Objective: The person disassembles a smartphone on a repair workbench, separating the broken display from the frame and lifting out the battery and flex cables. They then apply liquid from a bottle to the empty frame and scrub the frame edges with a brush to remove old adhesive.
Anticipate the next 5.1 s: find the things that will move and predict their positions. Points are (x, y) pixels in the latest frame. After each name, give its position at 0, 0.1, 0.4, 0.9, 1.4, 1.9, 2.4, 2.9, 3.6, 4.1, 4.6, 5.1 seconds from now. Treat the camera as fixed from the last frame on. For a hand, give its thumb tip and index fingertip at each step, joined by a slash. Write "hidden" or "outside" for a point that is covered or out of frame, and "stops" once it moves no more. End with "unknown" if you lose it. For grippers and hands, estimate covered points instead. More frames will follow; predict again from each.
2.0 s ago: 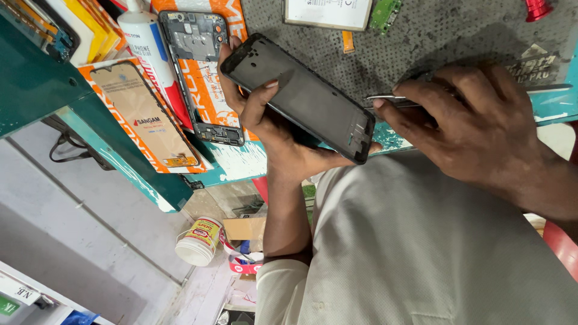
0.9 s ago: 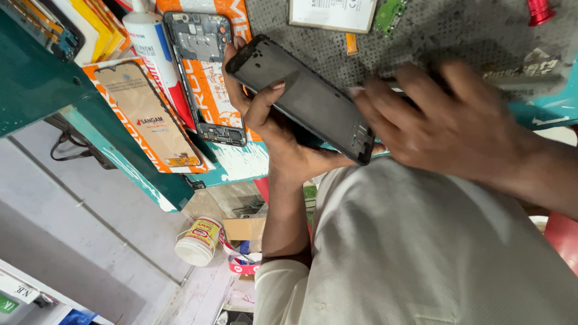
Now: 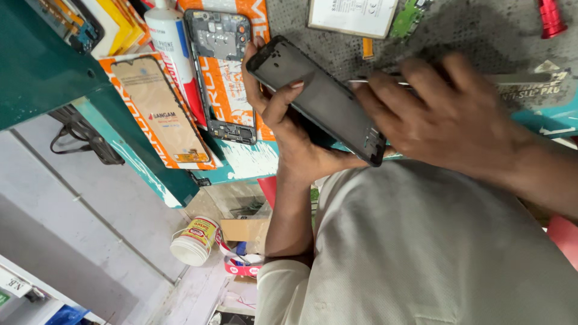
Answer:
metal tweezers: (447, 79) (453, 83) (430, 58) (427, 55) (422, 54) (419, 51) (382, 12) (409, 19) (418, 57) (421, 49) (428, 55) (458, 103)
left hand: (385, 151)/(294, 88) (385, 149)/(295, 85) (385, 147)/(294, 83) (384, 147)/(294, 82) (383, 146)/(294, 82) (382, 141)/(290, 82) (383, 141)/(290, 77) (381, 140)/(287, 82) (380, 147)/(270, 78) (384, 152)/(275, 84) (383, 157)/(277, 84) (378, 159)/(273, 86)
right hand: (380, 110)/(367, 78) (386, 106)/(372, 80) (377, 92)/(359, 72) (371, 87)/(353, 65) (366, 90)/(350, 62) (358, 86)/(338, 55) (333, 59)/(313, 24) (362, 72)/(327, 38) (378, 85)/(344, 59) (375, 90)/(347, 65) (386, 99)/(353, 76) (418, 134)/(395, 114)

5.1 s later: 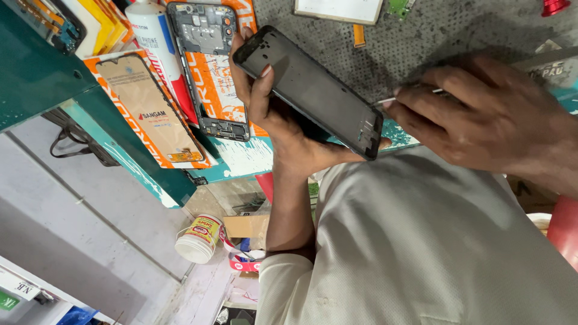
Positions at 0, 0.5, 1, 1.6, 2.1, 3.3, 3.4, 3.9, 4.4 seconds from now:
black phone display frame: (309, 92) (309, 95) (308, 93) (308, 95) (318, 103) (323, 114) stops
metal tweezers: (461, 85) (449, 71) (475, 94) (513, 77) (489, 39) (527, 68) (511, 87) (373, 123) (407, 112)
green and black toothbrush: hidden hidden hidden hidden outside (484, 62) (476, 44) hidden outside
left hand: (378, 148)/(263, 75) (379, 147)/(264, 79) (378, 148)/(262, 80) (375, 149)/(266, 77) (384, 150)/(276, 84) (468, 183)/(443, 128) (467, 162)/(460, 121) (350, 168)/(375, 168) (369, 169)/(387, 175)
right hand: (419, 120)/(394, 100) (400, 110)/(371, 81) (423, 118)/(405, 101) (464, 72)/(446, 52) (501, 57)/(501, 18) (459, 79)/(436, 48) (440, 91)/(415, 63) unknown

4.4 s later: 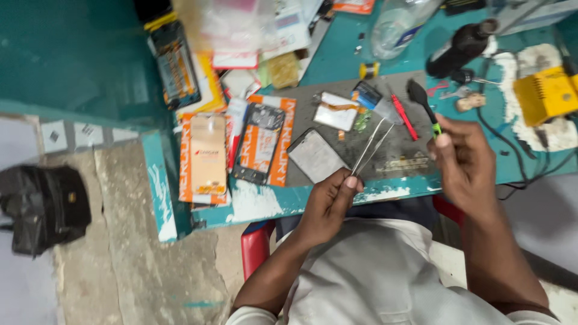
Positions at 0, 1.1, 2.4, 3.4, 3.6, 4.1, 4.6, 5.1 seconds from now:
black phone display frame: (320, 160) (327, 160) (335, 157) (318, 158) (317, 159) (327, 170) stops
metal tweezers: (369, 150) (362, 139) (357, 149) (375, 168) (377, 180) (366, 152) stops
green and black toothbrush: (434, 125) (435, 118) (453, 112) stops
left hand: (351, 180)/(360, 193) (345, 162)/(344, 144) (349, 195)/(320, 152) (353, 192)/(308, 135) (355, 189)/(310, 131) (362, 207)/(315, 140) (360, 208)/(299, 133) (361, 208)/(299, 134)
right hand: (433, 145)/(431, 129) (434, 134)/(431, 118) (362, 157)/(356, 146) (392, 186)/(365, 164) (390, 199)/(364, 178) (378, 164)/(368, 143) (366, 170)/(346, 153) (360, 170)/(345, 150)

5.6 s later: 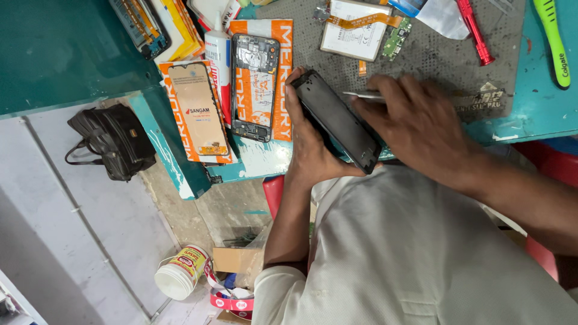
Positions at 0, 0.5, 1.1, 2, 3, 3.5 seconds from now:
metal tweezers: (381, 97) (378, 96) (381, 92) (374, 73) (386, 107) (396, 110)
right hand: (375, 120)/(357, 95) (379, 124)/(357, 96) (379, 117)/(356, 93) (346, 95)/(334, 78) (376, 128)/(364, 111) (377, 129)/(361, 111)

